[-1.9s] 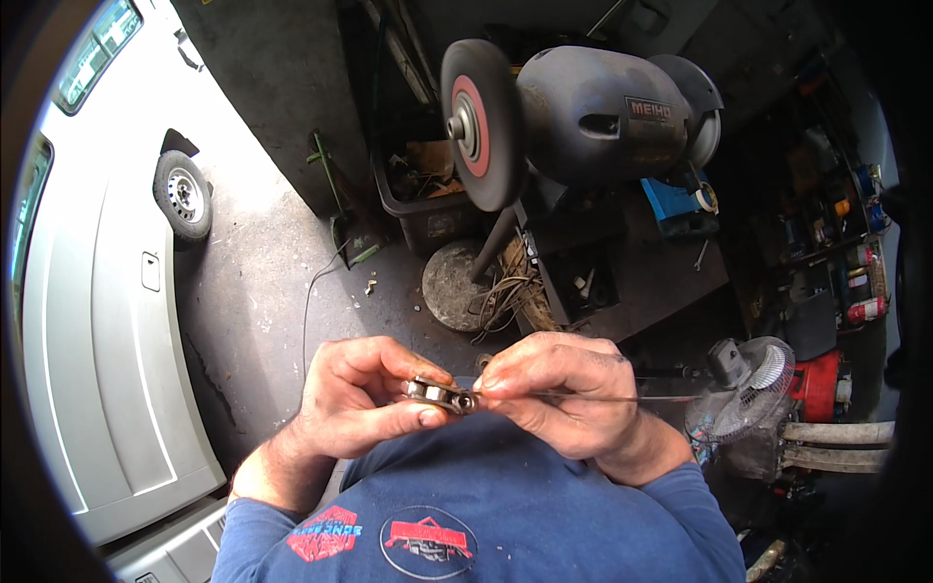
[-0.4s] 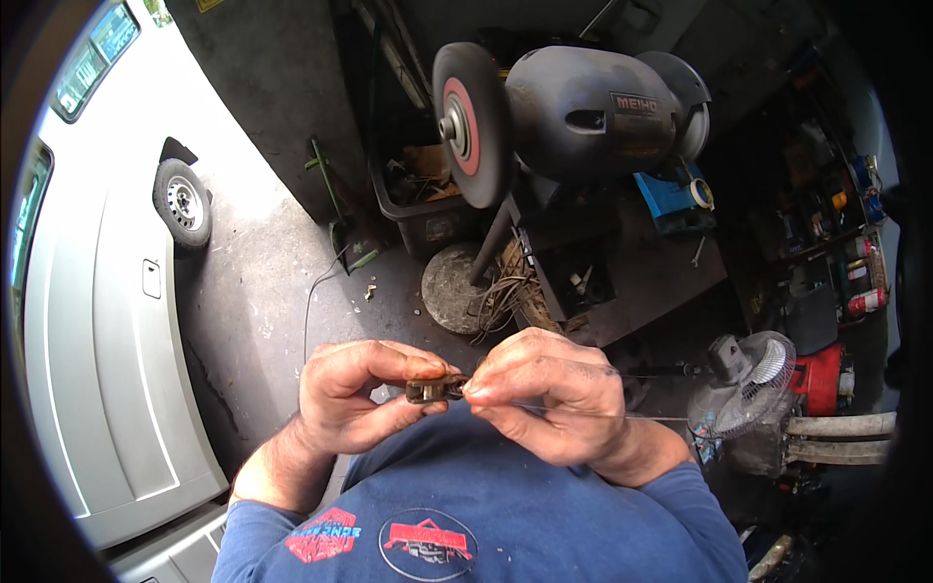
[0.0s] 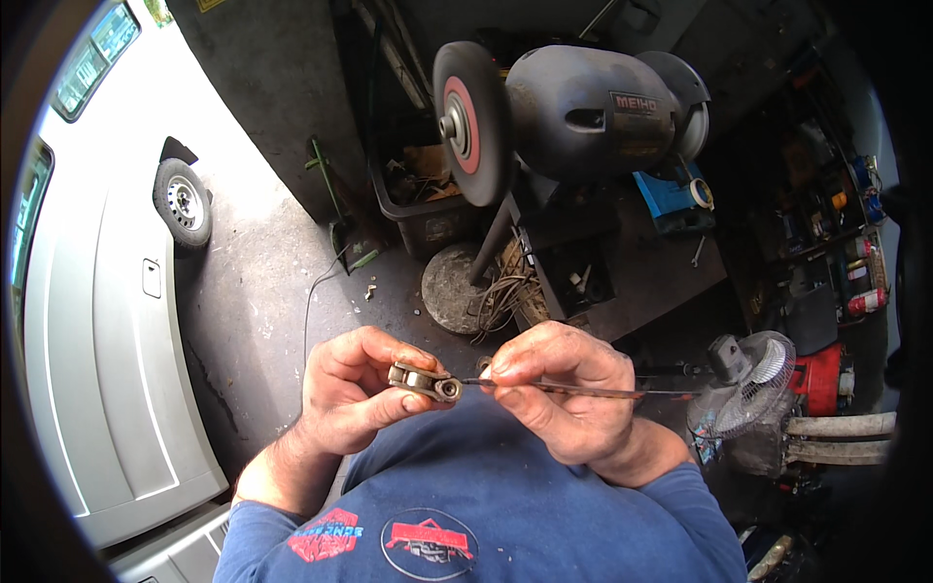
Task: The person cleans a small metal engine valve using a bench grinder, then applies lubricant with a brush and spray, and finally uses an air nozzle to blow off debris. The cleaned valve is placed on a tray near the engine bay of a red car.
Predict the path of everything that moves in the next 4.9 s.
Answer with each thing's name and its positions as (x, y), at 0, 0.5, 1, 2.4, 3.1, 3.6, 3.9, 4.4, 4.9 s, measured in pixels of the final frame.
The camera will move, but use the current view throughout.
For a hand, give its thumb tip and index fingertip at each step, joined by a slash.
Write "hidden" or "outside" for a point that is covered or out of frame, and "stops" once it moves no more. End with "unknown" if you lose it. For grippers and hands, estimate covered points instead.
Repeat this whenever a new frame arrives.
small metal rocker arm: (426, 383) (430, 388) (442, 391) (452, 390) (452, 391) (452, 382) (458, 370) (456, 334) (473, 366)
orange and black hacksaw blade: (583, 391) (572, 401) (588, 386) (592, 409) (578, 348) (602, 386) (600, 369) (597, 346) (585, 350)
left hand: (416, 406)/(416, 364) (420, 411)/(418, 371) (445, 411)/(430, 375) (454, 406)/(445, 376) (442, 406)/(450, 369) (448, 403)/(443, 366) (449, 388)/(455, 352) (433, 326)/(458, 325) (443, 336)/(484, 361)
right hand: (495, 404)/(497, 377) (486, 401)/(492, 373) (499, 385)/(501, 365) (498, 396)/(502, 386) (517, 381)/(512, 365) (515, 397)/(516, 373) (500, 385)/(501, 367) (523, 352)/(524, 333) (511, 346)/(510, 326)

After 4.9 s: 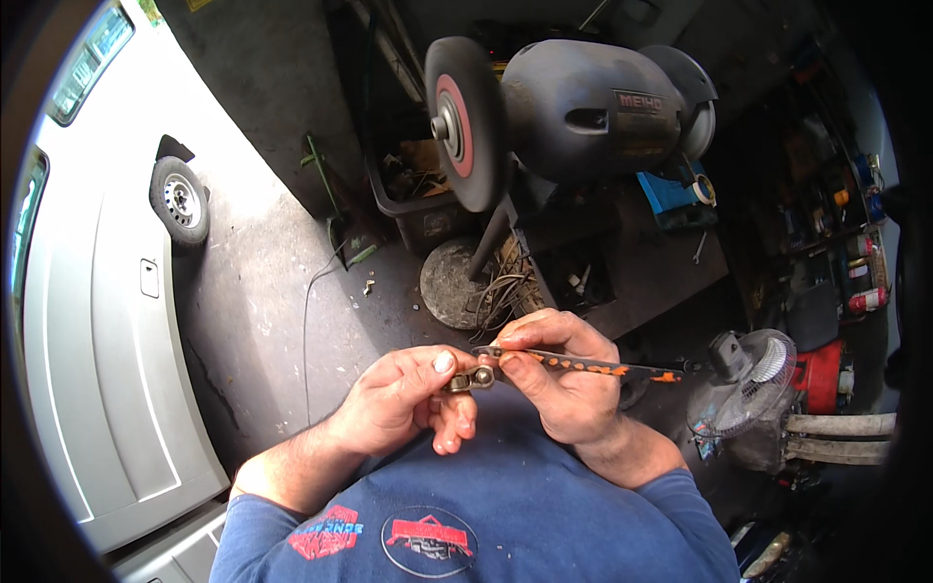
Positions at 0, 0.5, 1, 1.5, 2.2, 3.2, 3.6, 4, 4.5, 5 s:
small metal rocker arm: (468, 379) (455, 369) (459, 371) (455, 399) (448, 414) (437, 401) (440, 398) (449, 414) (446, 412) (447, 403)
orange and black hacksaw blade: (583, 364) (565, 390) (583, 390) (581, 411) (584, 392) (575, 357) (576, 367) (566, 349) stops
left hand: (436, 349)/(479, 373) (434, 331)/(457, 359) (452, 374)/(467, 363) (462, 413)/(458, 388) (451, 438)/(452, 405) (447, 429)/(442, 393) (449, 423)/(443, 388) (451, 432)/(456, 412) (447, 440)/(451, 406) (444, 424)/(451, 409)
right hand: (506, 360)/(506, 340) (483, 378)/(488, 359) (508, 374)/(510, 360) (502, 395)/(504, 381) (499, 417)/(494, 396) (497, 386)/(488, 366) (488, 393)/(484, 377) (485, 415)/(480, 403) (504, 403)/(501, 382) (484, 405)/(485, 393)

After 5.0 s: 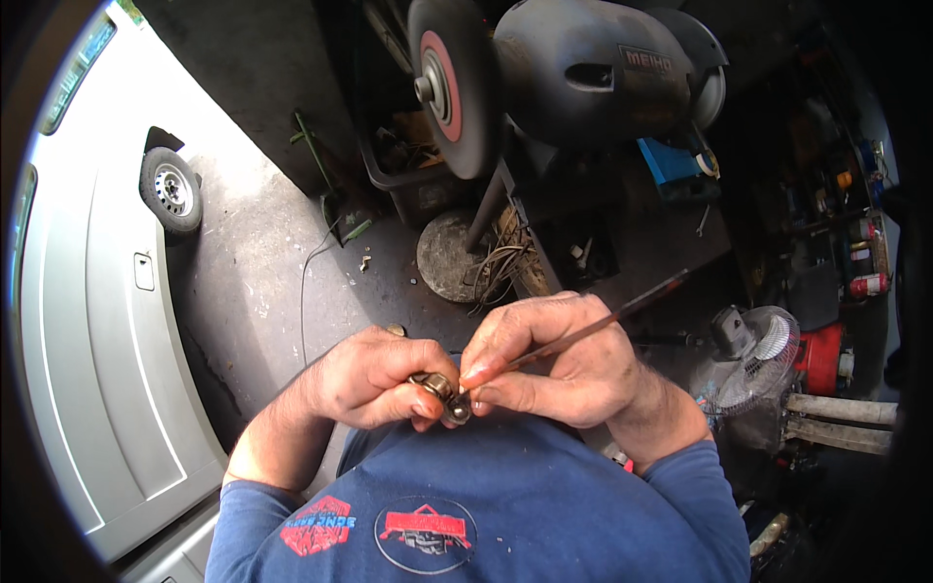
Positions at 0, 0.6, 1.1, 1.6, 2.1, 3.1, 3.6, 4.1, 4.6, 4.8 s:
small metal rocker arm: (442, 392) (437, 384) (433, 386) (439, 393) (431, 414) (441, 443) (429, 441) (431, 440) (433, 438) (435, 433)
orange and black hacksaw blade: (579, 334) (587, 321) (588, 347) (561, 328) (591, 373) (564, 371) (583, 403) (583, 407) (586, 411) (594, 417)
left hand: (438, 417)/(447, 397) (441, 422)/(441, 380) (443, 417)/(440, 373) (438, 412)/(441, 398) (439, 468)/(426, 403) (428, 445)/(450, 454) (421, 471)/(443, 433) (430, 478)/(441, 431) (431, 477)/(441, 429) (437, 472)/(446, 423)
right hand: (482, 395)/(482, 383) (505, 363)/(495, 345) (487, 379)/(480, 360) (504, 391)/(488, 367) (499, 404)/(499, 385) (485, 445)/(478, 432) (494, 439)/(483, 419) (483, 446)/(476, 432) (485, 444)/(482, 429) (493, 436)/(493, 423)

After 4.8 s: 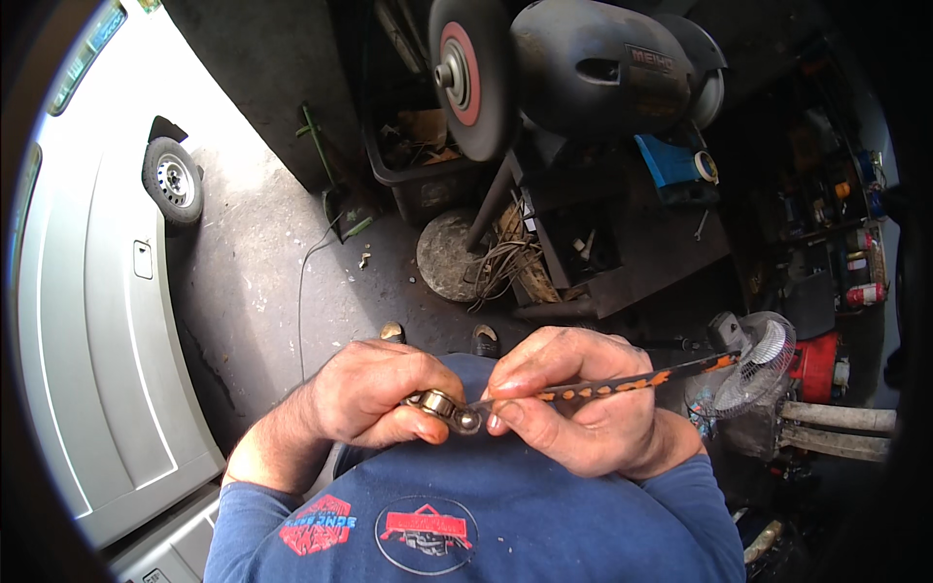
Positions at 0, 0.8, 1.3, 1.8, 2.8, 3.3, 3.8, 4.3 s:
small metal rocker arm: (443, 408) (440, 396) (441, 379) (444, 380) (441, 387) (449, 376) (449, 367) (460, 396)
orange and black hacksaw blade: (605, 386) (593, 352) (604, 345) (601, 359) (606, 388) (643, 352) (607, 396) (598, 445)
left hand: (446, 447)/(453, 399) (441, 435)/(447, 388) (443, 417)/(450, 377) (447, 418)/(453, 371) (447, 419)/(446, 378) (457, 401)/(461, 362) (453, 385)/(471, 349) (482, 424)/(468, 377)
right hand: (504, 409)/(506, 391) (498, 397)/(489, 374) (506, 388)/(509, 363) (500, 386)/(502, 366) (496, 391)/(504, 374) (563, 367)/(573, 333) (513, 389)/(524, 363) (498, 416)/(508, 400)

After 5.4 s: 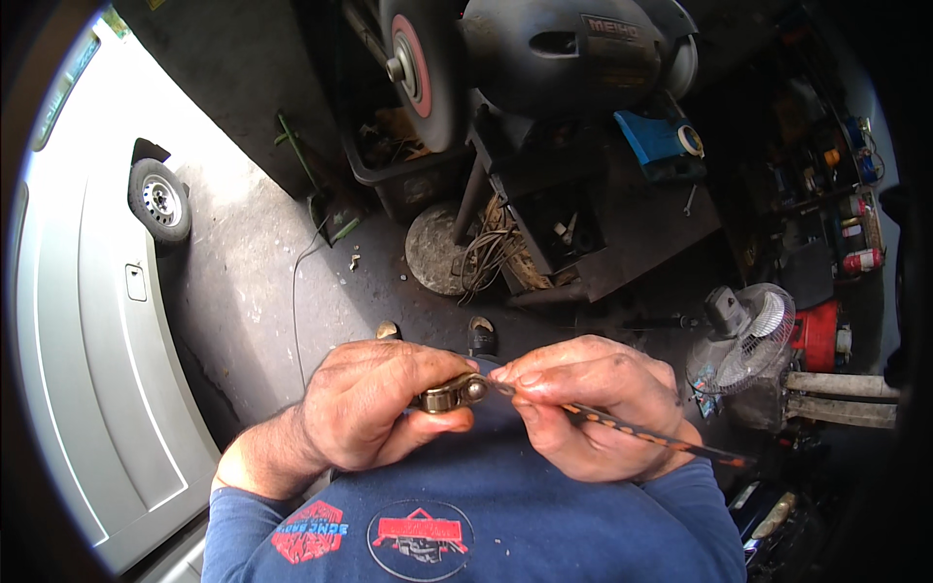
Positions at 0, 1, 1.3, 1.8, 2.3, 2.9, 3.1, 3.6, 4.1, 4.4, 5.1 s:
small metal rocker arm: (452, 395) (471, 384) (469, 360) (467, 359) (466, 357) (457, 382) (457, 379) (461, 355) (466, 373) (465, 374) (455, 366)
orange and black hacksaw blade: (618, 424) (634, 412) (638, 392) (644, 394) (621, 410) (629, 357) (616, 379) (588, 394) (625, 363) (617, 378) (604, 390)
left hand: (472, 425)/(457, 375) (490, 419)/(478, 366) (495, 394)/(478, 347) (488, 392)/(487, 335) (481, 384)/(472, 336) (476, 415)/(459, 369) (476, 403)/(464, 358) (469, 382)/(459, 335) (475, 391)/(463, 353) (474, 391)/(464, 355) (468, 385)/(457, 346)
right hand: (509, 405)/(528, 382) (526, 388)/(535, 369) (526, 377)/(539, 355) (532, 377)/(548, 359) (509, 373)/(516, 350) (513, 370)/(515, 342) (501, 373)/(508, 344) (495, 344)/(504, 325) (511, 358)/(515, 341) (502, 370)/(505, 347) (494, 371)/(496, 351)

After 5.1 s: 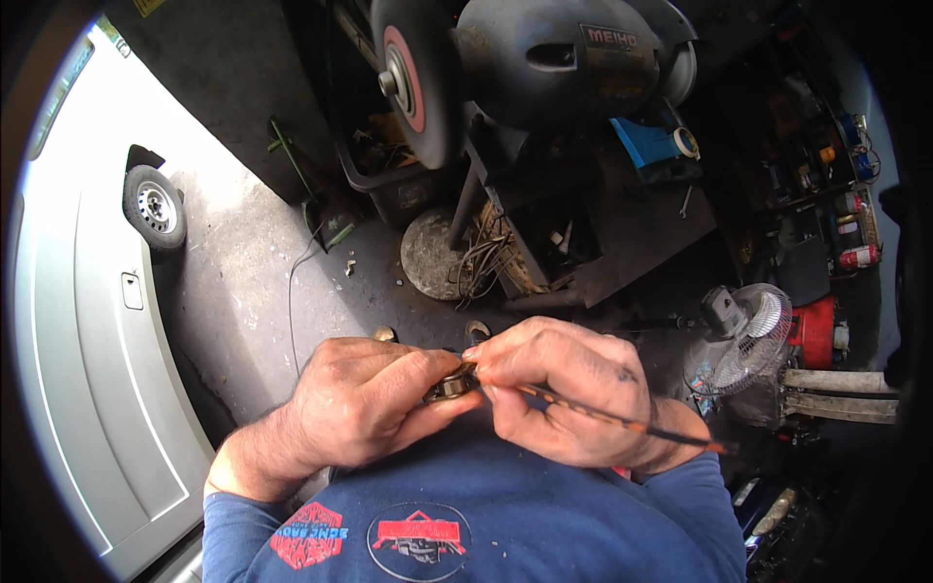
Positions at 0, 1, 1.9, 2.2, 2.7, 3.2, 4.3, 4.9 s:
small metal rocker arm: (453, 385) (425, 336) (450, 261) (429, 192) (428, 172) (412, 223) (437, 188) (449, 191)
orange and black hacksaw blade: (601, 415) (636, 272) (625, 245) stops
left hand: (466, 403)/(454, 365) (433, 343)/(430, 337) (441, 281)/(434, 259) (421, 206)/(422, 198) (419, 180)/(417, 175) (412, 249)/(404, 214) (417, 190)/(433, 191) (436, 192)/(448, 197)
right hand: (491, 391)/(494, 374) (604, 275)/(605, 278) (468, 265)/(446, 244) (447, 207)/(437, 193) (454, 191)/(443, 182) (436, 245)/(422, 221) (442, 193)/(426, 206) (456, 195)/(441, 201)

